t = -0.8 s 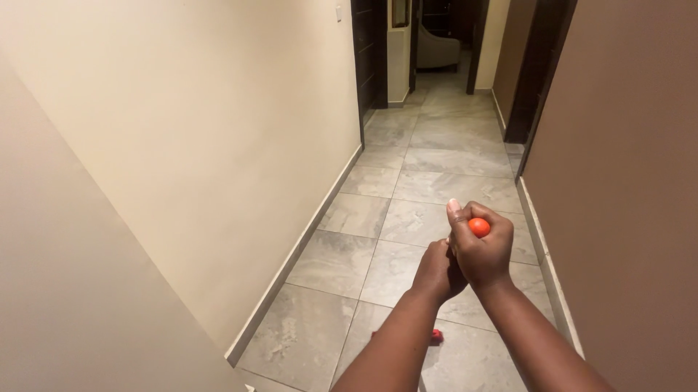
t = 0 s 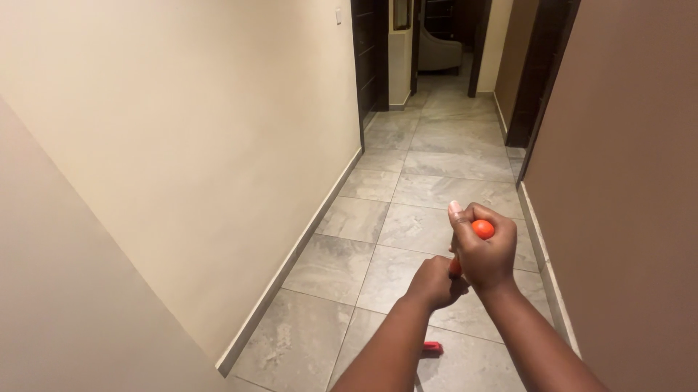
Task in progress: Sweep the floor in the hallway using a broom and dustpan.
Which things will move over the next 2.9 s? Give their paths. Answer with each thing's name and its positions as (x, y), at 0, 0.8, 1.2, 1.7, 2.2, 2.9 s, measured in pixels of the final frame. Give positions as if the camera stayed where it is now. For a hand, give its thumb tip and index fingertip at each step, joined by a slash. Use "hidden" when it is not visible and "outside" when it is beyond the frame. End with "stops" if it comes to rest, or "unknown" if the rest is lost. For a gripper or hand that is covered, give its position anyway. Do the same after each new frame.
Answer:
red broom with orange-tipped handle: (455, 268) (439, 235) (431, 218) (409, 211) (409, 235) (468, 207)
left hand: (467, 284)/(460, 285) (446, 241)/(444, 249) (452, 224)/(440, 243) (432, 223)/(419, 239) (420, 238)/(418, 244) (481, 214)/(472, 225)
right hand: (452, 206)/(463, 239) (428, 185)/(436, 211) (428, 163)/(435, 188) (400, 150)/(406, 176) (398, 191)/(410, 214) (466, 157)/(478, 179)

